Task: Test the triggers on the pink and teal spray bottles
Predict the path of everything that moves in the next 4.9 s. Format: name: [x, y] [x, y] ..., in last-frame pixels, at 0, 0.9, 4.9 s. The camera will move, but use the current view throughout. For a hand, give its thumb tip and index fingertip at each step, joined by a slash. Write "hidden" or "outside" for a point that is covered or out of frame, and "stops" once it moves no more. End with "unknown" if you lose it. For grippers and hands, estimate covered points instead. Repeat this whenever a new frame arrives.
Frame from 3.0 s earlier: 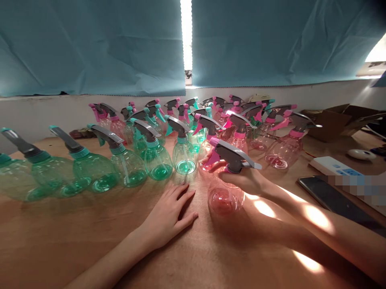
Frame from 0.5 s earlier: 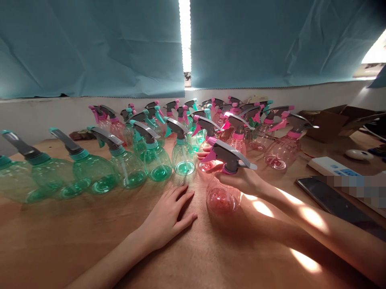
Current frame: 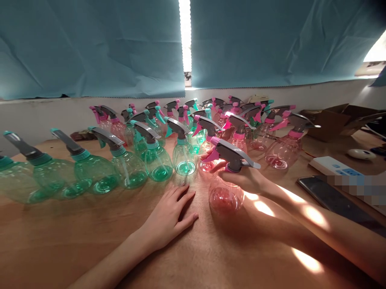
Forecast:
pink spray bottle with grey head: [227, 180] [227, 180] [260, 141]
left hand: [197, 215]/[196, 193] [197, 215]/[197, 193] [254, 201]/[258, 188]

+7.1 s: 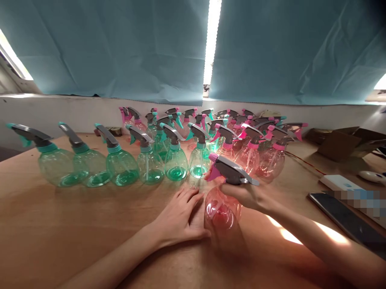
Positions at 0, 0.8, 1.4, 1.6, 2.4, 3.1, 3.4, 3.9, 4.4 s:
pink spray bottle with grey head: [224, 197] [230, 195] stops
right hand: [222, 187]/[226, 188] [224, 187]/[208, 158] [218, 187]/[206, 162] unknown

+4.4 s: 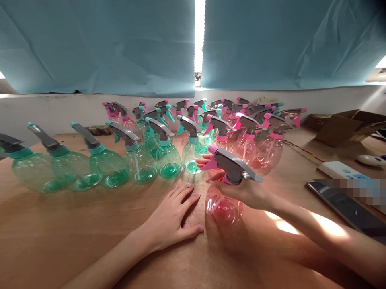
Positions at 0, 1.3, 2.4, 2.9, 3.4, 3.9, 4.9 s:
right hand: [213, 185]/[196, 157] [220, 187]/[205, 175] [219, 186]/[198, 166] unknown

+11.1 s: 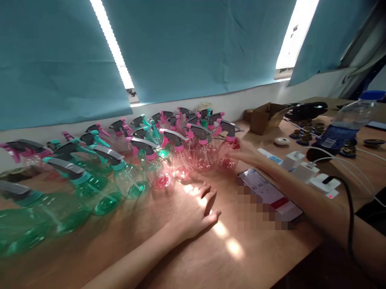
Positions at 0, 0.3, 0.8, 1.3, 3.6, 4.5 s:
left hand: [218, 213]/[216, 192] [220, 211]/[216, 190] [191, 224]/[192, 205] outside outside/[85, 267] [165, 254]/[167, 220]
right hand: [226, 153]/[225, 145] [223, 153]/[223, 141] [204, 190]/[203, 172] outside outside/[13, 283] unknown

